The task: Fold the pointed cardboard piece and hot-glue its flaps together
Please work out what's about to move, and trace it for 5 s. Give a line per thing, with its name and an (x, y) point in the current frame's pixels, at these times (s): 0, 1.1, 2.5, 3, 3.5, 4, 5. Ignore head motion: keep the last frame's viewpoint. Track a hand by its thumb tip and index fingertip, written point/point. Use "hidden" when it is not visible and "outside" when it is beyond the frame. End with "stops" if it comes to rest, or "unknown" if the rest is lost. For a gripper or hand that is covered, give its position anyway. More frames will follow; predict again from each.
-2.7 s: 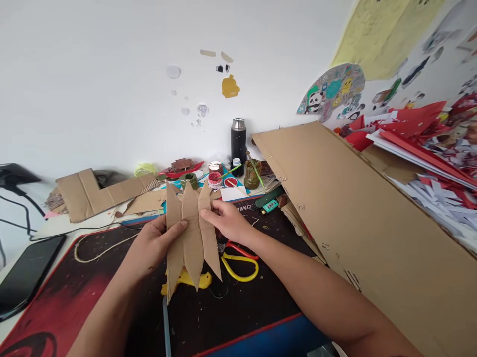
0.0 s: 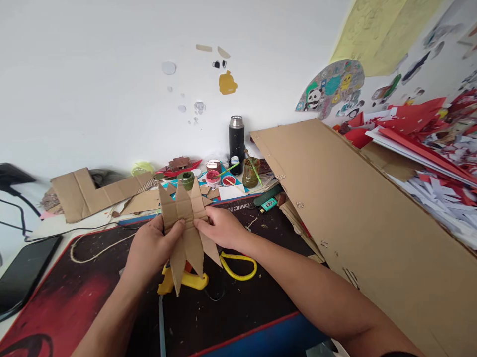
pointed cardboard piece: (187, 226) (191, 216) (195, 209) (197, 206) (196, 208) (195, 207) (191, 216)
left hand: (188, 220)/(182, 223) (193, 228)/(190, 225) (196, 231)/(195, 221) (192, 226)/(187, 229) (196, 231)/(193, 220) (197, 227)/(195, 222) (185, 218)/(184, 215)
right hand: (191, 223)/(199, 226) (191, 219)/(189, 214) (196, 214)/(192, 210) (197, 213)/(198, 210) (196, 213)/(194, 208) (196, 212)/(196, 206) (191, 224)/(190, 220)

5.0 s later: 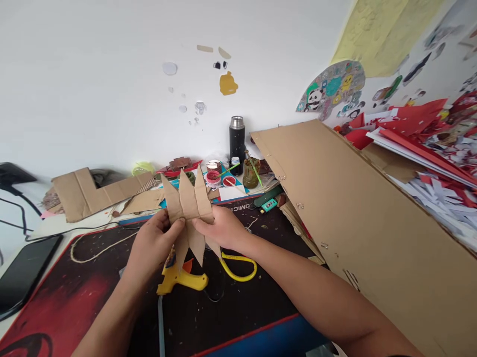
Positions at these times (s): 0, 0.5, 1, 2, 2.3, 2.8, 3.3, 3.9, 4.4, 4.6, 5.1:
pointed cardboard piece: (191, 216) (186, 223) (181, 226) (192, 215) (190, 216) (189, 217) (189, 218) (193, 211) (193, 215) (187, 215) (204, 228)
right hand: (191, 224)/(190, 220) (187, 230)/(190, 230) (185, 235)/(191, 233) (191, 218)/(189, 216) (191, 220)/(188, 219) (196, 218)/(208, 225) (196, 219)/(206, 226) (201, 217)/(207, 220) (199, 217)/(204, 222) (194, 206)/(196, 218) (215, 187)/(192, 199)

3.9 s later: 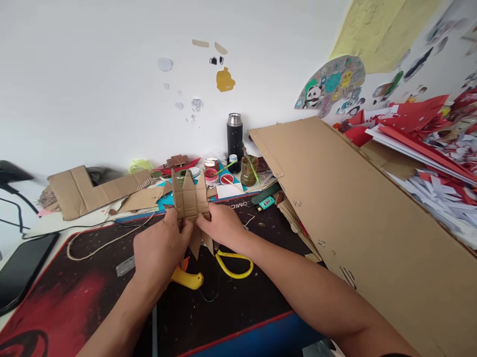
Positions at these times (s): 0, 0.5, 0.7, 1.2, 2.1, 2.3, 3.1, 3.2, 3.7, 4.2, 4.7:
pointed cardboard piece: (191, 208) (190, 212) (184, 213) (200, 225) (205, 222) (205, 221) (206, 219) (206, 219) (183, 207) (184, 210) (182, 213)
left hand: (184, 217)/(177, 225) (179, 218)/(178, 222) (179, 212)/(181, 208) (199, 221)/(200, 212) (206, 219)/(206, 214) (205, 220)/(205, 217) (203, 224)/(201, 223) (203, 223)/(201, 222) (184, 210)/(183, 205) (185, 211)/(184, 207) (183, 214)/(180, 214)
right hand: (198, 215)/(204, 218) (197, 214)/(202, 219) (190, 203)/(192, 216) (210, 183)/(188, 196) (207, 189)/(191, 199) (206, 190)/(192, 197) (205, 191)/(193, 197) (205, 191)/(193, 197) (187, 208)/(186, 208) (189, 216)/(188, 214) (190, 222)/(187, 221)

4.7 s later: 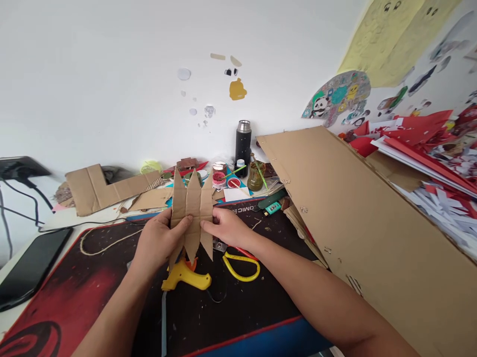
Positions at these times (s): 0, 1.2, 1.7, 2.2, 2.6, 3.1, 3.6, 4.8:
pointed cardboard piece: (192, 214) (204, 207) (194, 211) (189, 212) (189, 215) (190, 216) (190, 212) (196, 207)

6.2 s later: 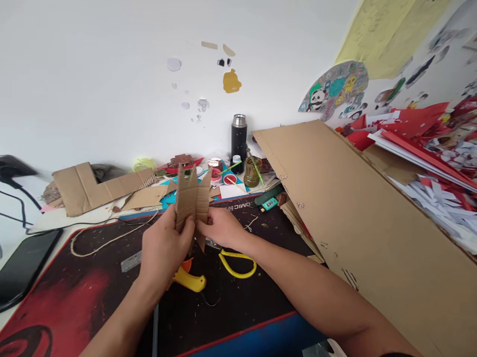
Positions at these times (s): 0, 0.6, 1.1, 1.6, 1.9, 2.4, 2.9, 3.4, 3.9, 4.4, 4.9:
pointed cardboard piece: (192, 206) (177, 205) (178, 205) (189, 213) (192, 215) (192, 212) (193, 219) (194, 223) (196, 224) (204, 219) (198, 219)
left hand: (189, 215)/(186, 216) (180, 210)/(175, 208) (182, 210)/(178, 207) (191, 214)/(187, 210) (193, 217)/(190, 212) (193, 217)/(189, 213) (198, 220)/(191, 213) (198, 223)/(193, 216) (199, 226)/(194, 218) (201, 226)/(199, 220) (197, 221)/(195, 219)
right hand: (195, 225)/(200, 228) (191, 228)/(196, 232) (192, 226)/(198, 231) (198, 210)/(202, 217) (200, 211)/(206, 218) (201, 210)/(205, 215) (203, 207)/(214, 217) (206, 199)/(211, 209) (208, 198)/(215, 208) (210, 198)/(210, 203) (208, 199)/(212, 206)

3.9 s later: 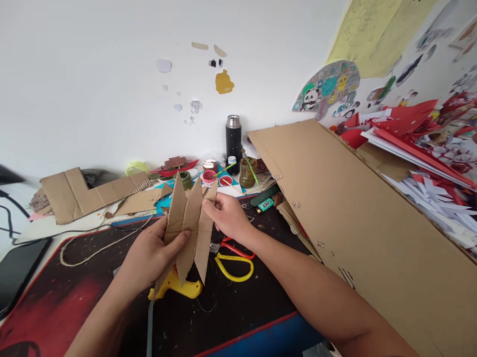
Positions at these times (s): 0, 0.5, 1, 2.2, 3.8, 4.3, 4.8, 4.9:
pointed cardboard piece: (190, 228) (198, 222) (191, 222) (182, 220) (178, 219) (179, 222) (178, 217) (178, 216)
left hand: (192, 230)/(188, 222) (194, 230)/(193, 224) (191, 225)/(188, 223) (182, 223)/(176, 219) unknown
right hand: (202, 201)/(209, 211) (204, 200)/(204, 205) (201, 202)/(206, 208) (190, 220)/(191, 218) (186, 225)/(188, 230) (186, 228)/(188, 230) (187, 223)/(196, 227) (186, 224)/(193, 228)

